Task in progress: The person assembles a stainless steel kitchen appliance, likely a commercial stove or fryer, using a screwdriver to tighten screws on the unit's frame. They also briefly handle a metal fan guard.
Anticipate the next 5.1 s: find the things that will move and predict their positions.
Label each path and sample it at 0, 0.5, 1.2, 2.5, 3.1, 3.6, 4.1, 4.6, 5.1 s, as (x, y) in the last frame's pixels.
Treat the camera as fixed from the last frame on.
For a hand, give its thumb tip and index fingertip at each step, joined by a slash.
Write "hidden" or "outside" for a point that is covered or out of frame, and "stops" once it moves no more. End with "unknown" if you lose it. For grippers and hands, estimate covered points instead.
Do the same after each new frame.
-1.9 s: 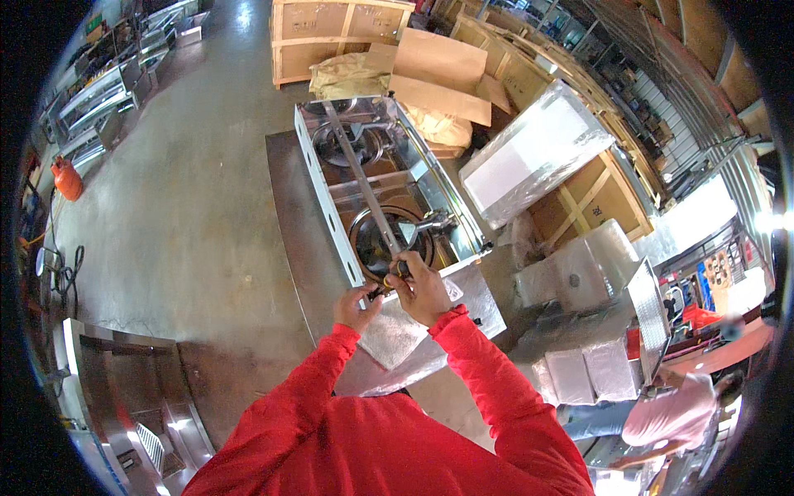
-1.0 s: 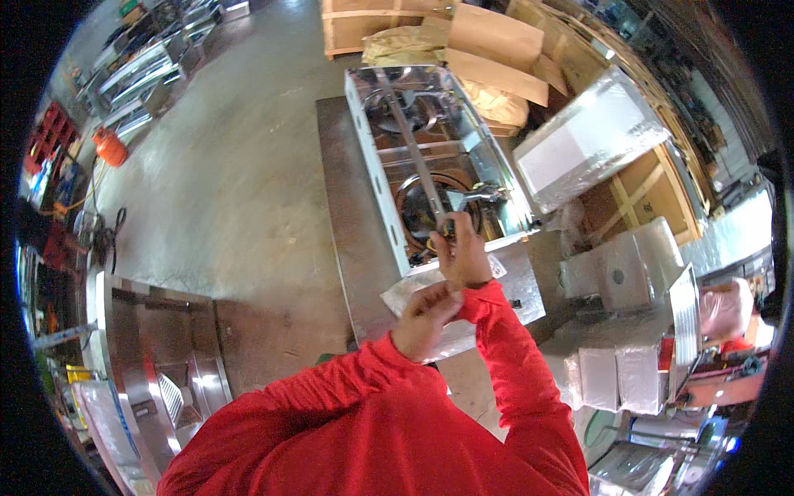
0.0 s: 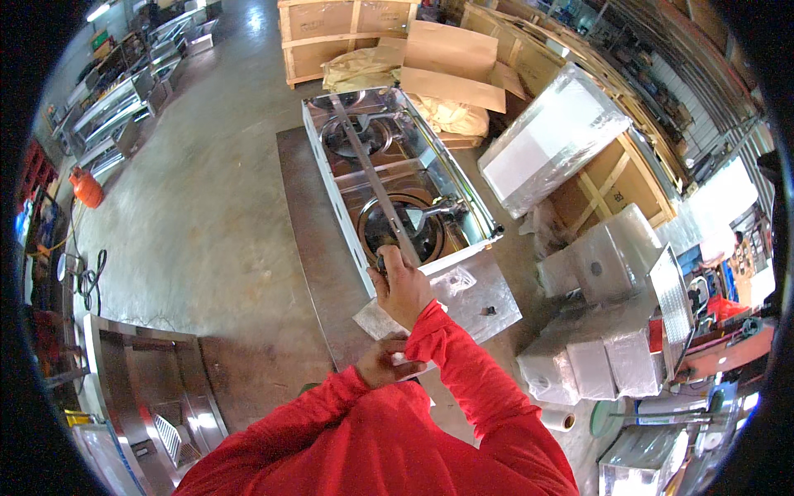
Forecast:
left hand: (420, 362)/(419, 344) (440, 337)/(426, 322) (426, 320)/(414, 321) (443, 380)/(438, 369) (456, 325)/(448, 317) (413, 275)/(406, 278) (365, 305)/(384, 313) (383, 287)/(374, 262) (385, 287)/(381, 271)
right hand: (373, 270)/(385, 252) (368, 273)/(381, 258) (361, 281)/(366, 264) (361, 276)/(373, 264) (357, 280)/(367, 263) (367, 280)/(376, 262) (368, 267)/(371, 242) (377, 269)/(364, 241) (393, 268)/(385, 251)

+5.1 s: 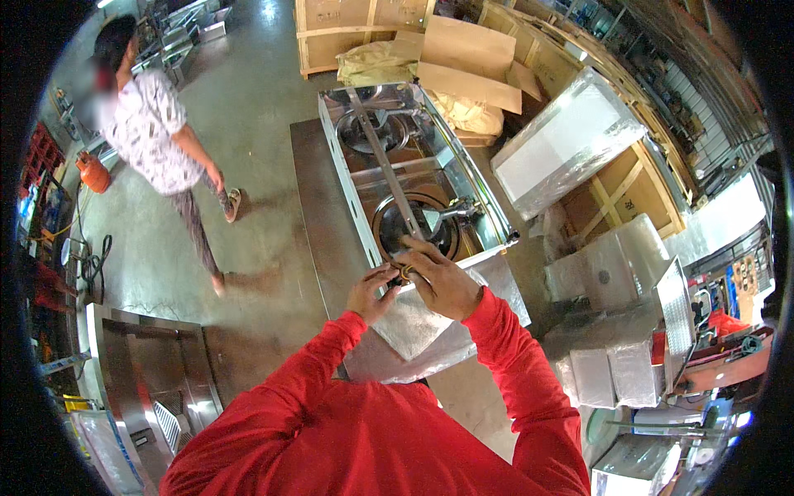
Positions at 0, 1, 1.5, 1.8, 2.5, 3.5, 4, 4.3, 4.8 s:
screwdriver with black and yellow handle: (406, 272) (399, 262) (510, 486) outside outside (696, 423) (687, 416) (687, 415) (693, 394)
pedestal fan with metal guard: hidden hidden (703, 434) (703, 434) (703, 434) (706, 426) (709, 413) (704, 406) (699, 413)
left hand: (399, 290)/(395, 273) (372, 282)/(367, 263) (430, 411)/(424, 400) (509, 415)/(501, 413) outside (696, 425)/(698, 418) (687, 414)/(688, 411) (689, 412)/(690, 409) (696, 392)/(695, 388)
right hand: (411, 274)/(404, 257) (395, 267)/(413, 255) (506, 486)/(514, 479) outside outside (636, 465)/(633, 465) (697, 452)/(698, 447) (701, 447)/(704, 438) (692, 469)/(695, 462)

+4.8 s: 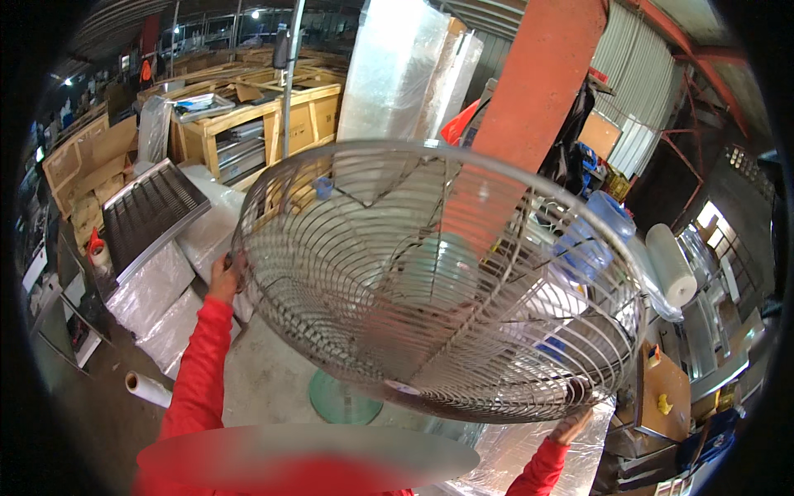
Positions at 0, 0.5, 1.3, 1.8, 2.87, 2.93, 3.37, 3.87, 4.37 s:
screwdriver with black and yellow handle: (228, 263) (301, 252) hidden hidden (69, 403) (59, 385) (53, 306) (62, 246) (73, 205)
pedestal fan with metal guard: (434, 285) (475, 339) (458, 350) (457, 345) hidden hidden hidden hidden hidden
small black stove foot: (50, 288) (50, 288) (50, 288) (50, 288) (50, 288) (50, 288) (50, 288) (54, 297) (57, 243)
left hand: (240, 256)/(242, 252) (320, 217)/(324, 226) outside outside unknown
right hand: (590, 405)/(587, 383) outside outside outside unknown

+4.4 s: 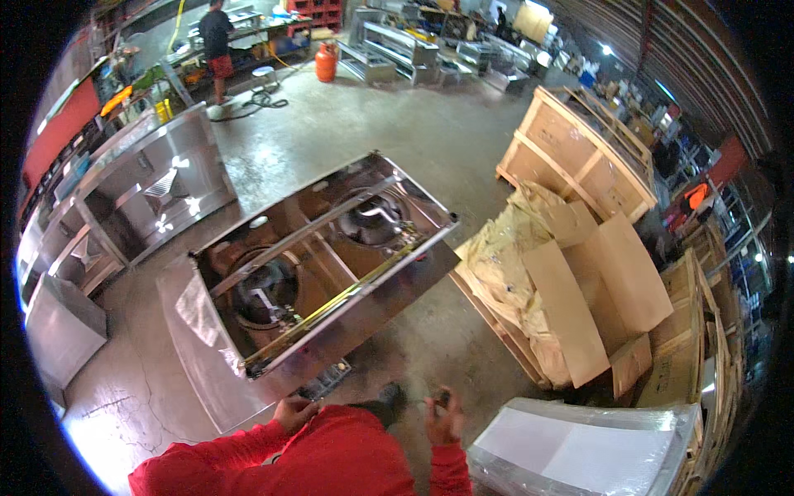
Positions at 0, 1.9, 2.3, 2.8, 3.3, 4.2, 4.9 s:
screwdriver with black and yellow handle: (443, 399) (433, 180) (427, 163) (398, 122) (388, 102) (386, 117) (382, 121)
small black stove foot: (310, 403) (378, 141) (379, 146) (376, 152) stops
left hand: (318, 409)/(316, 410) (372, 165)/(369, 164) (379, 172)/(376, 167) (380, 160)/(374, 161) stops
right hand: (427, 401)/(441, 391) (432, 183)/(427, 178) (427, 166)/(421, 162) (400, 119)/(392, 114) (393, 101)/(382, 92) (392, 122)/(381, 110) (389, 121)/(375, 118)

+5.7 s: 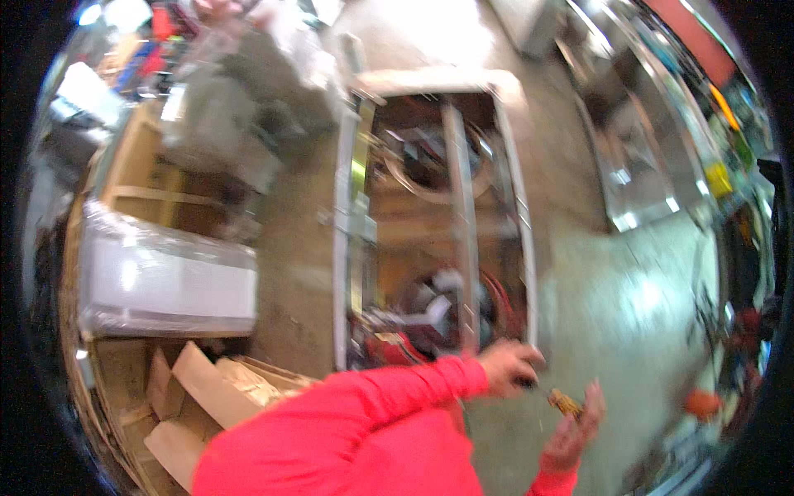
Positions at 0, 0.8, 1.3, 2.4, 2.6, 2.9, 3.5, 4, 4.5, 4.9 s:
screwdriver with black and yellow handle: (563, 403) (545, 404) (539, 397) (542, 394) (543, 406) (544, 399) (540, 403) (543, 396) (543, 400) (554, 403)
small black stove foot: (525, 381) (506, 375) (504, 370) (515, 378) (519, 385) (518, 379) (517, 384) (521, 386) (527, 388) (532, 388)
right hand: (567, 412)/(585, 388) (539, 405)/(561, 385) (539, 398)/(555, 380) (535, 404)/(554, 384) (542, 407)/(554, 390) (545, 400)/(556, 385) (531, 424)/(531, 403) (549, 419)/(554, 407) (540, 418)/(550, 413) (550, 426)/(548, 412)

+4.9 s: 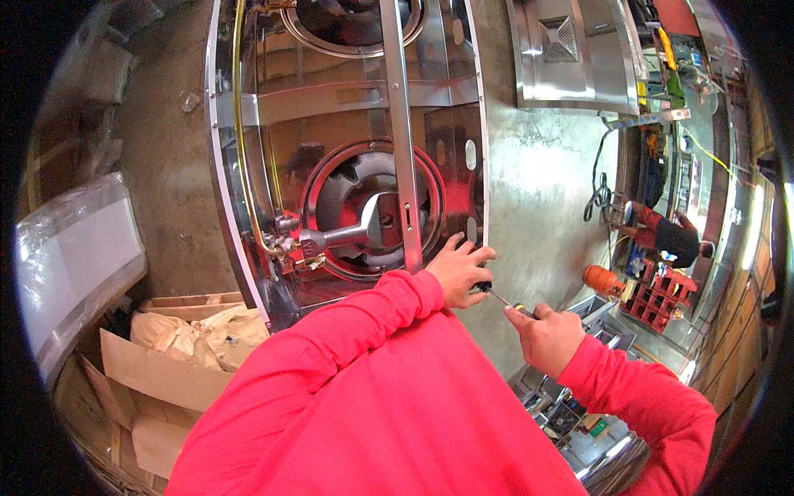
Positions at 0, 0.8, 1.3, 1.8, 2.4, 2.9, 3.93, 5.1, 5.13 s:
screwdriver with black and yellow handle: (521, 310) (490, 296) (501, 302) (513, 295) (538, 278) (503, 290) (67, 228) hidden hidden
small black stove foot: (483, 285) (470, 281) (473, 285) (477, 275) (457, 271) hidden hidden hidden hidden
left hand: (480, 296)/(481, 281) (473, 293)/(475, 278) (477, 295)/(478, 281) (479, 288)/(482, 269) (458, 283)/(459, 266) (442, 276)/(433, 254) (72, 226)/(77, 216) unknown
right hand: (523, 336)/(515, 319) (499, 320)/(504, 309) (505, 312)/(498, 300) (513, 292)/(509, 294) (544, 279)/(539, 266) (494, 302)/(497, 275) (69, 252)/(63, 231) unknown

